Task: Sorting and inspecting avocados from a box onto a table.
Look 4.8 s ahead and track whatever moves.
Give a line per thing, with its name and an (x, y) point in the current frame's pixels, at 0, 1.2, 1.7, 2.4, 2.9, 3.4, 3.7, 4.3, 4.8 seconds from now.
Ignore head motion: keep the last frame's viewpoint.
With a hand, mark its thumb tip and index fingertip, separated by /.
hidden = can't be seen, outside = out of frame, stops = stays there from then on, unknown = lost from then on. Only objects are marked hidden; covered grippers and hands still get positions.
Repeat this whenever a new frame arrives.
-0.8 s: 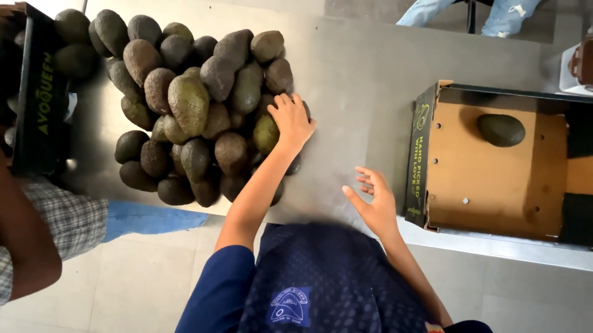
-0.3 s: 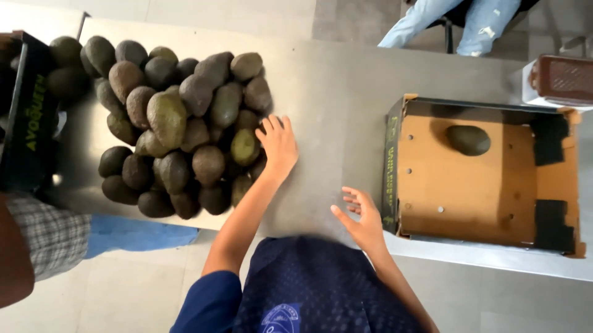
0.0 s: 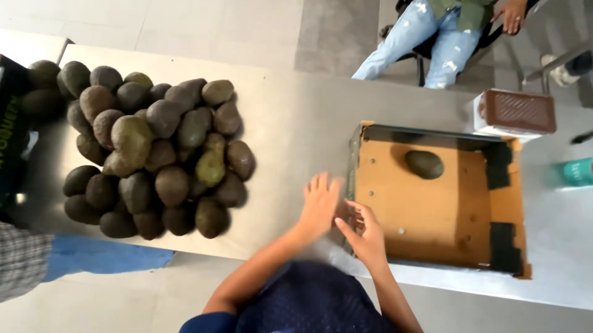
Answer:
green avocado: (424, 164) (408, 175) (360, 170) (355, 167) (383, 187) (259, 218) (197, 223) (19, 151) (57, 141)
left hand: (336, 208)/(337, 179) (356, 222)/(339, 195) (354, 219)/(337, 192) (355, 219)/(336, 189) (324, 234)/(314, 202) (268, 239)/(263, 206) (224, 237)/(202, 203) (33, 150)/(5, 150) (80, 147)/(37, 139)
right hand: (339, 221)/(348, 203) (391, 189)/(408, 161) (366, 214)/(379, 181) (347, 181)/(354, 151) (383, 194)/(392, 175) (268, 230)/(275, 199) (225, 252)/(231, 205) (218, 226)/(228, 197) (224, 219)/(233, 199)

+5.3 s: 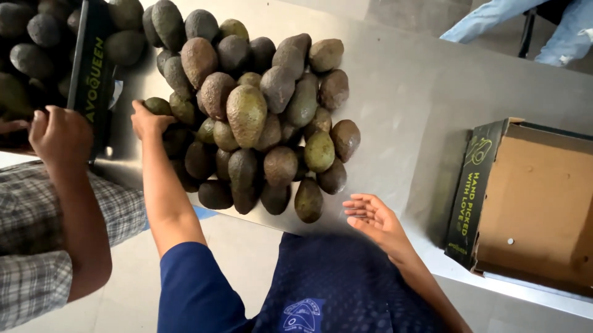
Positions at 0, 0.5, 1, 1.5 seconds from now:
shallow cardboard avocado box: (536, 208) (536, 208) (536, 208) (528, 198)
left hand: (174, 121)/(141, 103) (171, 124)/(128, 114) (413, 228)/(415, 211) (479, 235)/(448, 201)
right hand: (353, 220)/(352, 197) (370, 219)/(371, 200) (458, 218)/(465, 203) outside

